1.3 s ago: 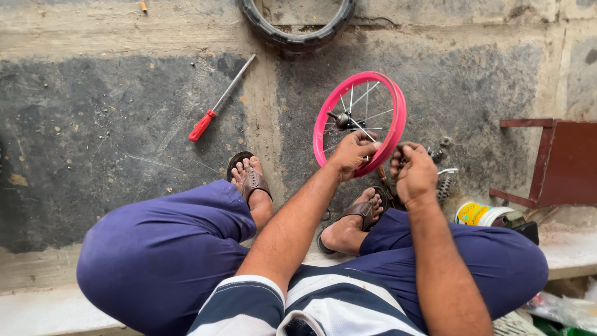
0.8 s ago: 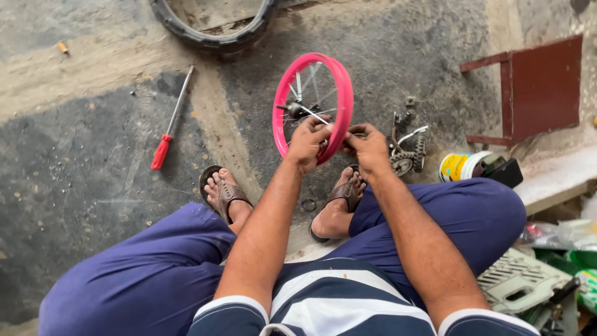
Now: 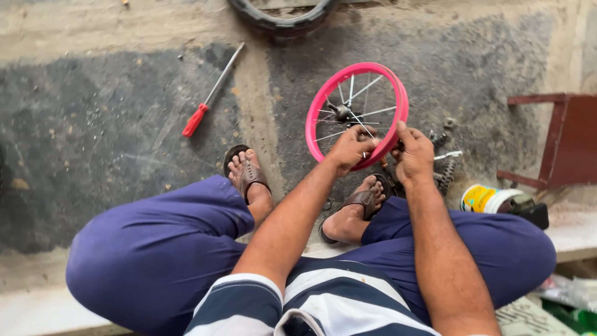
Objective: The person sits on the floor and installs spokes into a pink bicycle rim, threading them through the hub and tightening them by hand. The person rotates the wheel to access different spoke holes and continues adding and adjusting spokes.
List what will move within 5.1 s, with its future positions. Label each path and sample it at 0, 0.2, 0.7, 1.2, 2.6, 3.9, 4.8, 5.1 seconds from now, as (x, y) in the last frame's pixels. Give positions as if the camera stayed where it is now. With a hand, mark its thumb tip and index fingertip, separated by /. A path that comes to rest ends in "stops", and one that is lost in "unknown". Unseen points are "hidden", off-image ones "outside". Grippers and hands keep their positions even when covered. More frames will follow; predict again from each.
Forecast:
pink spoked bicycle wheel: (356, 117) (358, 116) (357, 117) (359, 116) (357, 119) (356, 119) (354, 114) (343, 122)
left hand: (381, 140)/(377, 133) (384, 138)/(378, 133) (383, 138)/(378, 133) (339, 124)/(333, 118) (354, 128)/(333, 124) (356, 127)/(341, 124) (359, 143)/(358, 143) (360, 143)/(358, 143)
right hand: (402, 124)/(398, 134) (406, 122)/(402, 132) (406, 123)/(402, 132) (397, 126)/(401, 129) (395, 130)/(399, 132) (392, 130)/(396, 130) (401, 110)/(400, 116) (399, 110)/(399, 102)

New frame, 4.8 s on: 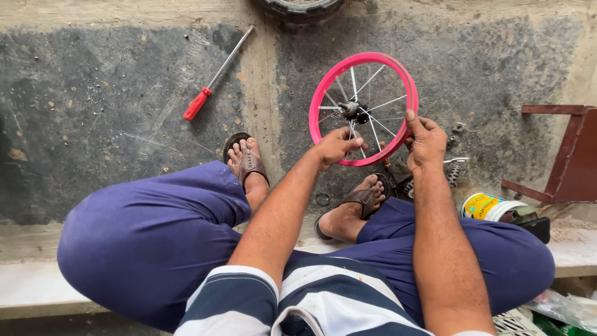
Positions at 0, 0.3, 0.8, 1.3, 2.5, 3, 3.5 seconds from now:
pink spoked bicycle wheel: (363, 109) (351, 117) (344, 117) (351, 123) stops
left hand: (365, 139)/(364, 139) (367, 139)/(365, 139) (364, 124)/(368, 127) (373, 131)/(373, 134) (388, 130)/(386, 123) (390, 134)/(386, 130) (377, 123)/(380, 128)
right hand: (412, 108)/(411, 115) (410, 109)/(411, 100) (394, 143)/(392, 136) (384, 146)/(386, 138) (392, 142)/(396, 135) (392, 145)/(395, 138) (390, 146)/(391, 138)

